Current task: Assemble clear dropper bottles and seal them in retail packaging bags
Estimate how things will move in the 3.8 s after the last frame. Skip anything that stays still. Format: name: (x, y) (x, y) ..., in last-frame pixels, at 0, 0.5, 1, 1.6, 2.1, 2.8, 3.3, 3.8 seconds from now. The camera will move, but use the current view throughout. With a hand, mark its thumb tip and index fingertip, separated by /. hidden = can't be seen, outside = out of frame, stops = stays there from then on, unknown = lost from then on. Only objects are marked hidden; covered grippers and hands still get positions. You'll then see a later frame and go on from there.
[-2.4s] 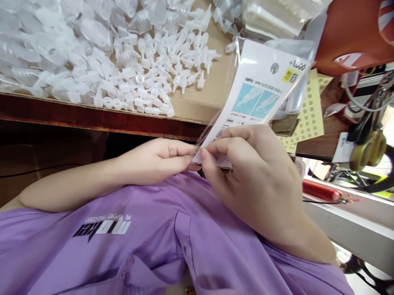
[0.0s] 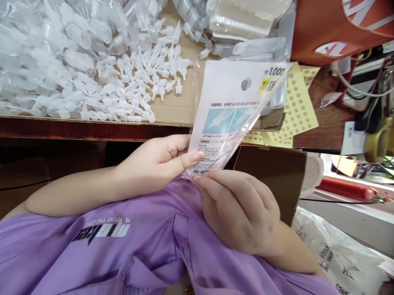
clear retail bag with printed card: (229, 117) (220, 99) (205, 116) (200, 114) (212, 109) (210, 111) (209, 107) (210, 101)
left hand: (211, 152)/(223, 151) (194, 122)/(210, 127) (202, 140)/(211, 124) (183, 163)/(200, 155) (188, 160)/(197, 151) (188, 157)/(200, 153) (190, 164)/(196, 162) (183, 162)/(201, 165)
right hand: (204, 182)/(196, 180) (195, 206)/(183, 207) unknown

